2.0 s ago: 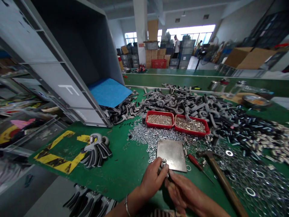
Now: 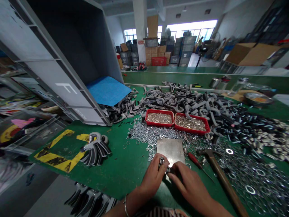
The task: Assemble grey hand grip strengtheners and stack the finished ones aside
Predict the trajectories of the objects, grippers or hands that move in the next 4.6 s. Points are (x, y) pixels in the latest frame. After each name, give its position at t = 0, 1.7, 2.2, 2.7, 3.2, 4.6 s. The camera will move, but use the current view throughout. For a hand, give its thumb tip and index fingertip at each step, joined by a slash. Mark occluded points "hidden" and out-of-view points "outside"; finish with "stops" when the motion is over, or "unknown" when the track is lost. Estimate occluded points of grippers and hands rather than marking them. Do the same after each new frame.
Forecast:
grey gripper handle with black adjustment knob: (168, 172) (164, 152) (164, 152) (164, 152) (167, 153) (168, 153)
wooden-handled hammer: (222, 175) (222, 175) (222, 175) (218, 171) (219, 167) (202, 157)
small shiny metal spring: (161, 161) (173, 148) stops
left hand: (165, 160)/(167, 164) (187, 127)/(186, 128) (183, 121)/(182, 121) (183, 118)/(183, 118) (160, 148)/(163, 147) (171, 160)/(163, 140)

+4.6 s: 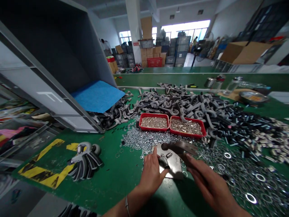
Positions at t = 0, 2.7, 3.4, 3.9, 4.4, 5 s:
grey gripper handle with black adjustment knob: (163, 161) (169, 174) (169, 203) (166, 203) (170, 208) (164, 170)
grey hooked gripper handle: hidden (124, 136) (154, 183) (154, 183) (158, 196) (160, 160)
wooden-handled hammer: (196, 167) (202, 172) stops
small shiny metal spring: (169, 155) (172, 161) (171, 171) (169, 181) (173, 190) (167, 157)
left hand: (166, 169)/(157, 147) (131, 136)/(129, 127) (160, 179)/(165, 184) (159, 185)/(162, 185) outside/(160, 194) (168, 155)/(162, 149)
right hand: (191, 173)/(182, 156) (170, 162)/(167, 166) (169, 181)/(169, 186) (166, 190)/(163, 194) (164, 200)/(159, 200) (183, 133)/(182, 135)

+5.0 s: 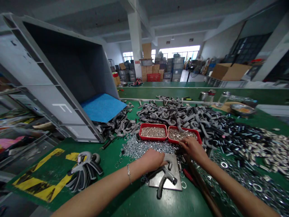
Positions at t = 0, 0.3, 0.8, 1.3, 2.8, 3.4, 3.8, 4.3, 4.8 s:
grey gripper handle with black adjustment knob: (164, 180) (164, 180) (164, 180) (164, 180) (167, 175) (168, 173) (173, 181) (173, 183) (173, 185)
wooden-handled hammer: (201, 186) (201, 186) (201, 186) (201, 186) (202, 171) (196, 179) (200, 176) stops
red-handled screwdriver: (191, 179) (191, 179) (191, 179) (191, 179) (191, 179) (189, 176) (188, 174) (187, 166) (175, 161)
left hand: (167, 163)/(161, 158) (176, 135)/(177, 135) (175, 134)/(175, 135) (169, 142)/(169, 141) (167, 182)/(168, 166) (166, 178)/(161, 155) (155, 169)/(156, 159) (164, 179)/(162, 165) (164, 180)/(161, 166)
right hand: (180, 142)/(180, 144) (178, 136)/(179, 137) (183, 134)/(181, 134) (173, 157)/(174, 162) (195, 170)/(195, 169) (190, 173)/(185, 173) (190, 175)/(192, 177) (184, 164)/(186, 165) (174, 158)/(176, 162)

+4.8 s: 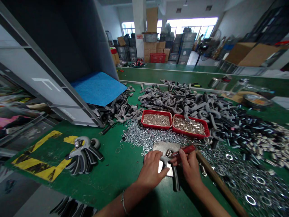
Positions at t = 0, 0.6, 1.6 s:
red-handled screwdriver: (181, 153) (182, 154) (187, 150)
right hand: (180, 150)/(182, 153) (180, 152)/(181, 153) (188, 140)/(184, 146)

